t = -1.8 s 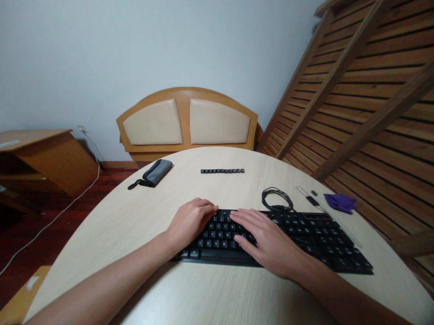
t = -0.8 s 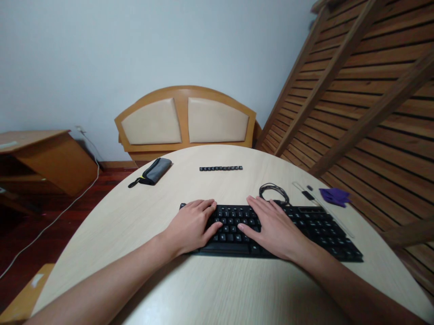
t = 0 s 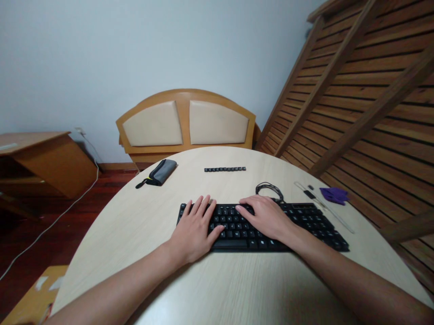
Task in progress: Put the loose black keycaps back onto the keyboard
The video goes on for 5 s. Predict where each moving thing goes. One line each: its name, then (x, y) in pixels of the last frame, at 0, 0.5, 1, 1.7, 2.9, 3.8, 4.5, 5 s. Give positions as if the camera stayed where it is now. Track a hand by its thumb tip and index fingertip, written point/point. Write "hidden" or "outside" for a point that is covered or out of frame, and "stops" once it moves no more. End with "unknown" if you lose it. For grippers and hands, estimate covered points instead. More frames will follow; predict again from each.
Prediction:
black keycap: (206, 170) (206, 170) (206, 180) (223, 195) (219, 206) stops
left hand: (223, 225)/(216, 202) (223, 226)/(217, 202) (222, 226)/(217, 203) (219, 226)/(218, 205) (216, 227)/(217, 215) (217, 228)/(216, 218) (216, 227)/(215, 220) (218, 228)/(219, 208)
right hand: (237, 206)/(238, 206) (210, 179)/(206, 168) (208, 182)/(205, 181) (224, 195)/(220, 195) (223, 208)/(215, 205) (224, 204)/(216, 205) (224, 203)/(221, 204) (223, 205)/(217, 205)

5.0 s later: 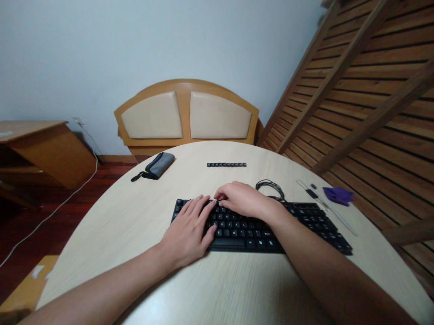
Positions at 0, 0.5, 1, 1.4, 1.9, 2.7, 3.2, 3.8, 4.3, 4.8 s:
black keycap: (209, 164) (209, 164) (208, 165) (213, 184) (224, 198) (226, 202) stops
right hand: (221, 202)/(215, 201) (213, 178)/(210, 169) (208, 174)/(206, 167) (215, 185)/(210, 184) (226, 202)/(220, 199) (227, 204)/(222, 203) (228, 203)/(221, 203) (228, 203)/(222, 203) (228, 201)/(225, 200) (228, 200)/(225, 200)

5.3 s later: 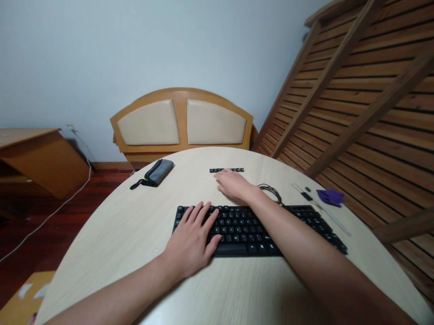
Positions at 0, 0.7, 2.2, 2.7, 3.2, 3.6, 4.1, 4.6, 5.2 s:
black keycap: (212, 171) (213, 182) (232, 206) (231, 207) (231, 206) (231, 206) (229, 206) (230, 209) hidden
right hand: (219, 186)/(215, 180) (216, 182)/(211, 183) (235, 209)/(227, 206) (235, 207)/(227, 207) (234, 206)/(228, 207) (233, 205)/(228, 207) (236, 205)/(228, 207) (234, 207)/(226, 205) (221, 182)/(214, 170)

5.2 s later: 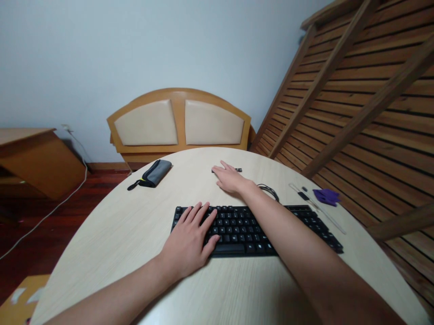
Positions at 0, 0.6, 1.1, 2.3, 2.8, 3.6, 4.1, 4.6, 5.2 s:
black keycap: (213, 172) (216, 184) (232, 193) (240, 208) (240, 208) (239, 208) (240, 208) (240, 208) hidden
right hand: (219, 182)/(212, 170) (217, 187)/(215, 185) (233, 194)/(226, 191) (241, 209)/(234, 210) (239, 208)/(236, 209) (238, 207)/(237, 207) (243, 205)/(237, 206) (240, 205)/(238, 208) (256, 203)/(248, 207)

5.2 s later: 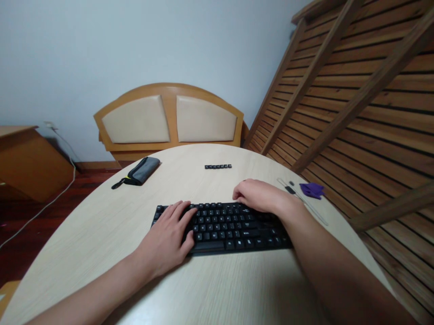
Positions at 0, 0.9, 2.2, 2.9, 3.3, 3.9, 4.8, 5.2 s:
black keyboard: (232, 227) (211, 229) stops
black keycap: (207, 167) (207, 167) (216, 202) (211, 207) (210, 206) (210, 206) (210, 206) hidden
left hand: (192, 230)/(197, 211) (206, 241)/(208, 211) stops
right hand: (242, 198)/(235, 202) (226, 186)/(224, 183) (218, 207)/(211, 203) (214, 206)/(208, 205) (214, 206)/(209, 205) (214, 206)/(209, 204) (214, 206)/(209, 206) (215, 184)/(210, 172)

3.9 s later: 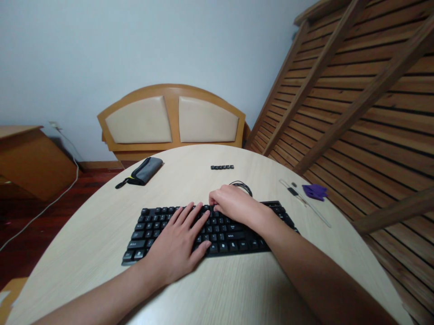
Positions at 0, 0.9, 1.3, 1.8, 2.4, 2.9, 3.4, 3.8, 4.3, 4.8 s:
black keycap: (213, 167) (213, 167) (213, 167) (211, 171) (221, 196) (221, 204) (220, 206) (220, 206) (220, 206) hidden
right hand: (216, 207)/(211, 205) (216, 206)/(212, 206) (217, 184)/(212, 173) (215, 175)/(209, 173) (223, 201)/(216, 196) (222, 208)/(216, 207) (223, 206)/(216, 208) (224, 206)/(217, 207) (223, 206)/(216, 207) (220, 187)/(216, 179)

